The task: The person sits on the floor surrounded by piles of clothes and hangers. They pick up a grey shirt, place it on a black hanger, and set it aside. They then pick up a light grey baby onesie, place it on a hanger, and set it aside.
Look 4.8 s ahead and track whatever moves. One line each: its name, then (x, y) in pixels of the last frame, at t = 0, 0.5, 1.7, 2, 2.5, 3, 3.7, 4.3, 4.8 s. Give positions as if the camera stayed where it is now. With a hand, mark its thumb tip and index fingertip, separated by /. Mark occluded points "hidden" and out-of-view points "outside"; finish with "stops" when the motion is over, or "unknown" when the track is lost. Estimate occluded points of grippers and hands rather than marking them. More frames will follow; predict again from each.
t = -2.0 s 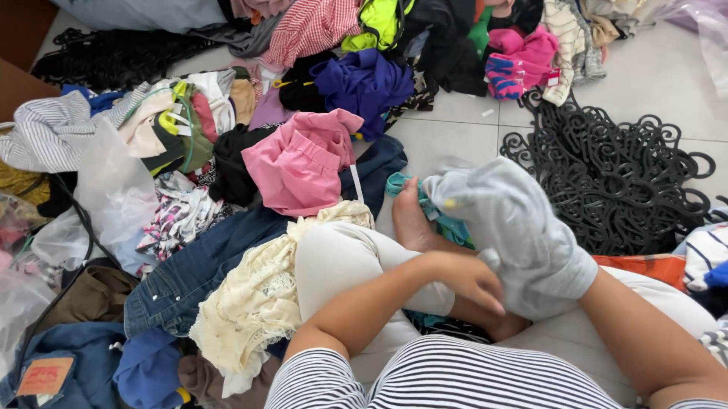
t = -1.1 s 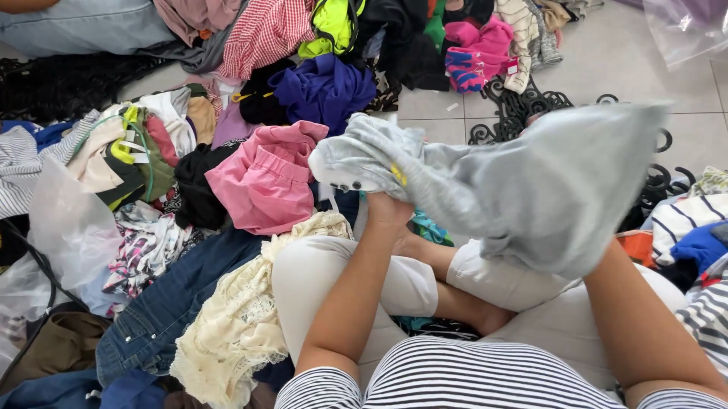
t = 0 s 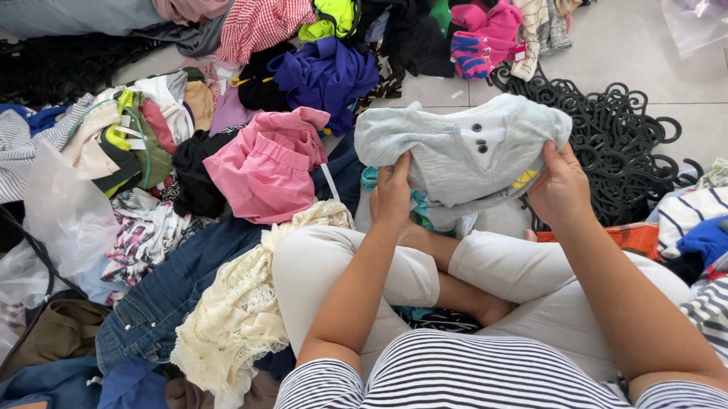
light grey baby onesie with yellow print: (466, 153) (467, 154) (468, 191) (461, 176) (478, 183) (442, 212) (443, 254) stops
left hand: (405, 155)/(398, 145) (384, 157)/(378, 140) (419, 167)/(422, 163) (425, 150)/(398, 172) (368, 150)/(380, 141) (400, 196)/(380, 193) (441, 195)/(429, 169) (424, 205)/(417, 190) (416, 208)/(415, 196)
right hand: (549, 143)/(541, 122) (557, 148)/(555, 121) (531, 168)/(522, 153) (529, 214)/(504, 205) (619, 154)/(581, 150) (490, 229)/(490, 211) (485, 231)/(472, 213) (478, 234)/(477, 220) (475, 236)/(476, 219)

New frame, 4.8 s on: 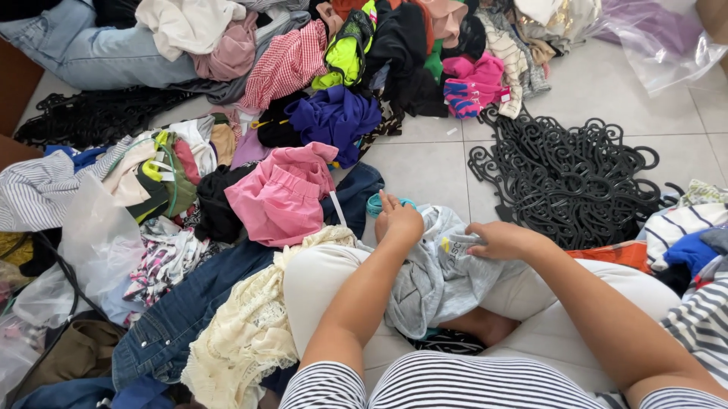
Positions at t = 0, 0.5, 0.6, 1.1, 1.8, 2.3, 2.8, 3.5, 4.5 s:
light grey baby onesie with yellow print: (438, 267) (437, 269) (439, 269) (443, 269) (449, 258) (452, 248) (456, 263) (462, 249) (475, 241)
left hand: (412, 225)/(412, 215) (408, 220)/(409, 218) (408, 216)/(408, 215) (448, 207)/(455, 206) (444, 217)/(432, 199) (401, 200)/(401, 192) (453, 254)/(442, 226) (441, 218)/(429, 214) (448, 241)/(445, 205)
right hand: (468, 249)/(469, 235) (471, 250)/(469, 235) (472, 251)/(471, 237) (471, 241)/(477, 187) (483, 216)/(482, 208) (500, 201)/(499, 189) (494, 202)/(488, 204) (569, 185)/(511, 183) (595, 173)/(536, 172)

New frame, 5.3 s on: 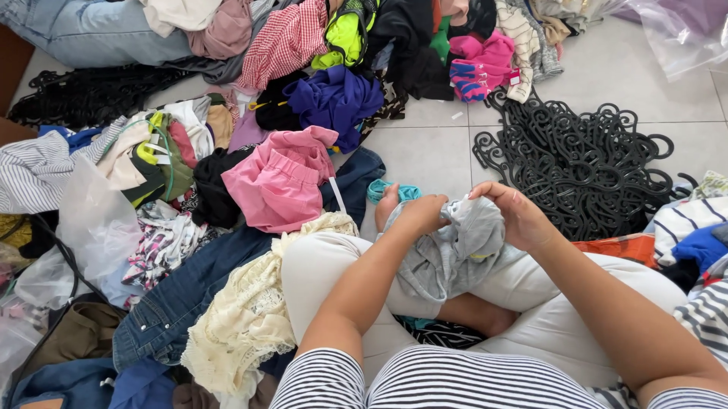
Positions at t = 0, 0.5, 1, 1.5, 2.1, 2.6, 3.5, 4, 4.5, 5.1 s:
light grey baby onesie with yellow print: (455, 244) (457, 244) (478, 210) (437, 233) (446, 230) (454, 234) (453, 229) (450, 227) (451, 234) (453, 229)
left hand: (450, 222)/(445, 203) (445, 216)/(460, 191) (429, 167)/(437, 161) (394, 164)/(395, 156) (401, 176)/(396, 173) (390, 216)/(388, 204) (444, 212)/(435, 201) (409, 186)/(409, 180) (406, 202)/(398, 193) (398, 185)/(401, 182)
right hand: (516, 191)/(473, 192) (530, 179)/(478, 192) (594, 138)/(570, 148) (480, 237)/(477, 226) (488, 222)/(494, 209) (509, 205)/(501, 196) (498, 194)/(494, 183) (489, 192)/(492, 191) (494, 204)/(495, 199) (513, 195)/(501, 196)

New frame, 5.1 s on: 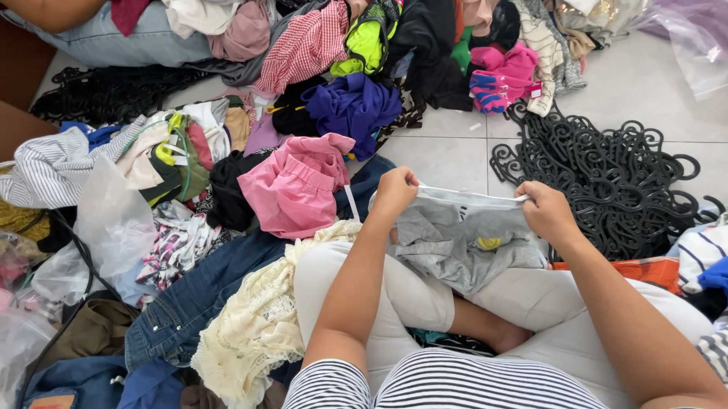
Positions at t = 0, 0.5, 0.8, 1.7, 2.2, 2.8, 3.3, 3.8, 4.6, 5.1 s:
left hand: (412, 191)/(415, 188) (420, 187)/(418, 185) (416, 190)/(415, 188) (421, 168)/(421, 170) (425, 173)/(426, 176) (428, 180)/(423, 177) (430, 217)/(433, 206) (412, 224)/(415, 214) (413, 211)/(429, 208) (445, 214)/(444, 213)
right hand: (529, 205)/(516, 205) (538, 206)/(520, 199) (522, 203)/(515, 194) (520, 203)/(520, 197) (537, 186)/(538, 181) (538, 192)/(532, 185) (546, 208)/(540, 207) (530, 215)/(519, 199) (523, 199)/(513, 213) (541, 211)/(558, 203)

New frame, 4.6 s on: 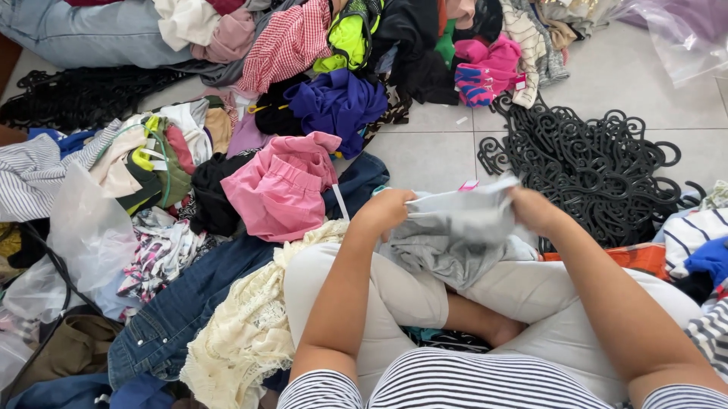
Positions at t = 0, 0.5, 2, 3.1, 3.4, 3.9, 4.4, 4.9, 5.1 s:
ornate black plastic hanger: hidden hidden (561, 166) (518, 152) (519, 151) (515, 159) (514, 161) (507, 176) (507, 177)
left hand: (400, 209)/(416, 205) (433, 211)/(432, 210) (435, 202)/(431, 200) (391, 162)/(399, 166) (387, 160)/(389, 159) (392, 176)/(398, 177) (398, 177)/(397, 178) (409, 183)/(410, 178) (410, 182)/(410, 176)
right hand: (508, 192)/(500, 206) (526, 204)/(542, 195) (518, 195)/(554, 179) (519, 195)/(525, 131) (524, 189)/(531, 129) (531, 190)/(530, 132) (532, 193)/(530, 135) (521, 208)/(513, 147) (518, 209)/(508, 151)

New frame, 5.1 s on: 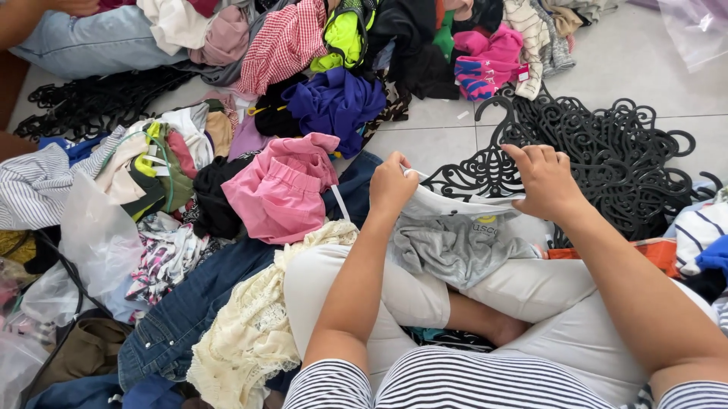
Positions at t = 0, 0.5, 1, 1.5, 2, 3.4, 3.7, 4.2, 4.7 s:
ornate black plastic hanger: (506, 170) (510, 158) (513, 151) (516, 148) (515, 148) (513, 146) (513, 146) (505, 159) (517, 142)
left hand: (408, 178)/(407, 172) (424, 177)/(411, 164) (406, 156)/(403, 164) (404, 153)/(402, 163) (401, 148)/(398, 152) (412, 158)/(404, 148) (408, 155)/(407, 157) (406, 152)/(404, 157) (420, 160)/(408, 156)
right hand: (519, 203)/(507, 144) (522, 193)/(521, 131) (522, 190)/(531, 126) (524, 187)/(534, 125) (525, 189)/(532, 127) (522, 185)/(529, 127) (521, 187)/(525, 129) (519, 195)/(513, 137) (525, 184)/(536, 123)

